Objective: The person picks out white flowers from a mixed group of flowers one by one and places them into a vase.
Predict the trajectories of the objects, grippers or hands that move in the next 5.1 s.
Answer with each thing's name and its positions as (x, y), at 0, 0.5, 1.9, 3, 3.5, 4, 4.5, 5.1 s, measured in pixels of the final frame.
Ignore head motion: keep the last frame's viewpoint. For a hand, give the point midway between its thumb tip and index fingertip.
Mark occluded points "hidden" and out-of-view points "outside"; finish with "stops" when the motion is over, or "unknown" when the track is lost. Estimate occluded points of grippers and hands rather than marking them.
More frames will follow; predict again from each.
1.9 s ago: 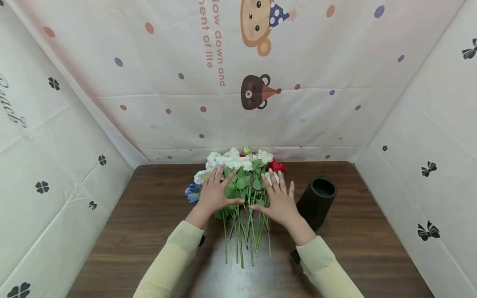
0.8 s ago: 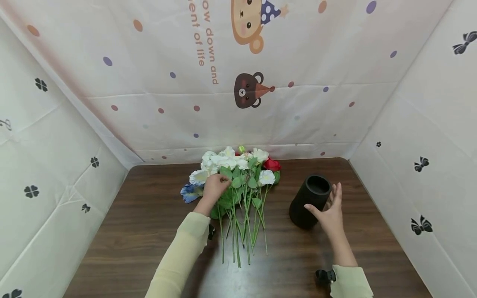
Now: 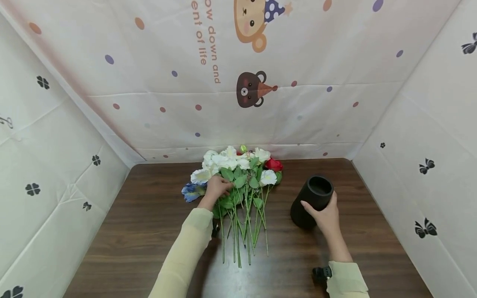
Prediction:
large white rose with leafy stem: (230, 163) (229, 163) (225, 160) (228, 131) (240, 115) (270, 82) (320, 60) (344, 100)
left hand: (235, 187) (236, 186) (233, 183) (235, 156) (247, 144) (279, 121) (324, 111) (348, 141)

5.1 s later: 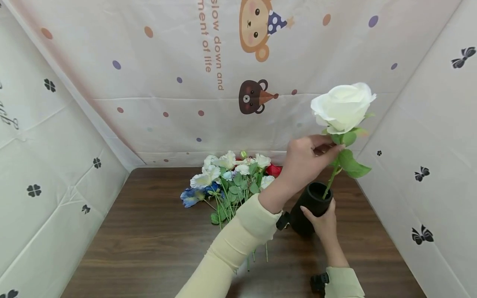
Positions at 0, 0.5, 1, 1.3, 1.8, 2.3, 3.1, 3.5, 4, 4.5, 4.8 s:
large white rose with leafy stem: (344, 108) (352, 126) (353, 137) (351, 144) (350, 150) (348, 151) (349, 157) (359, 157) stops
left hand: (347, 147) (352, 160) (352, 166) (350, 171) (347, 176) (345, 176) (343, 181) (341, 178) (336, 177) (327, 167) (289, 157)

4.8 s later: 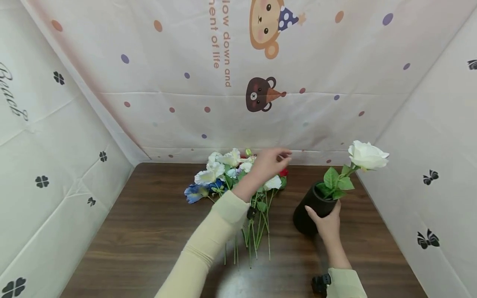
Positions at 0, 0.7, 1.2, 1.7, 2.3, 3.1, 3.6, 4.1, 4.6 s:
white iris with yellow center: (232, 157) (232, 157) (232, 157) (232, 158) (234, 155) (233, 125) (263, 115) (306, 138) (315, 148)
left hand: (295, 157) (246, 169) (238, 176) (237, 178) (237, 175) (241, 147) (276, 139) (309, 163) (320, 167)

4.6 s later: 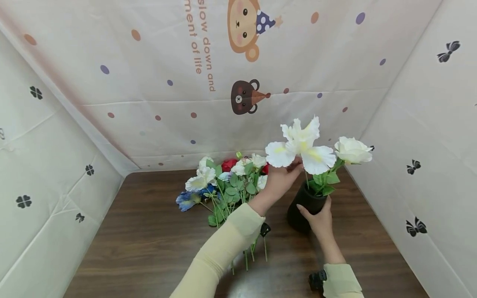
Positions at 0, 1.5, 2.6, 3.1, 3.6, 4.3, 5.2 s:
white iris with yellow center: (300, 147) (316, 167) (312, 170) stops
ruffled white rose with leafy stem: (206, 163) (206, 163) (206, 163) (206, 163) (206, 163) (205, 164) (211, 135)
left hand: (307, 165) (315, 179) (308, 181) (278, 182) (224, 179) (220, 190) (226, 171)

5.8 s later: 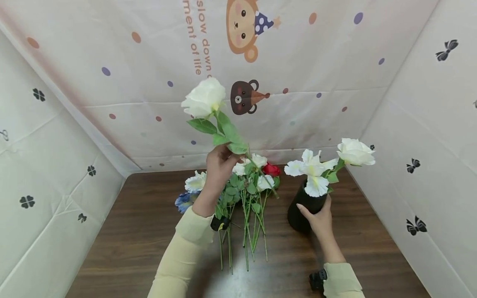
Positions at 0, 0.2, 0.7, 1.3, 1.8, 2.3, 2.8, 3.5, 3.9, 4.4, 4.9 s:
ruffled white rose with leafy stem: (205, 99) (200, 88) (210, 91) (234, 96) (256, 112) (274, 121) (276, 134) (292, 137) (299, 134) (295, 134) (295, 134)
left hand: (242, 149) (247, 140) (260, 140) (273, 144) (284, 153) (296, 162) (301, 170) (304, 179) stops

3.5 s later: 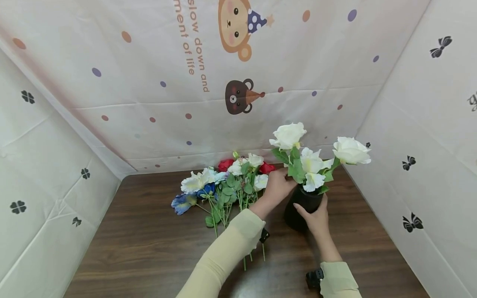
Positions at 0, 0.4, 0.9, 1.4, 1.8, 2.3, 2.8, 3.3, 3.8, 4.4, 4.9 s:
left hand: (300, 179) (303, 177) (303, 177) (303, 177) (297, 176) (243, 173) (208, 195) (207, 199) (208, 197) (207, 196) (207, 189)

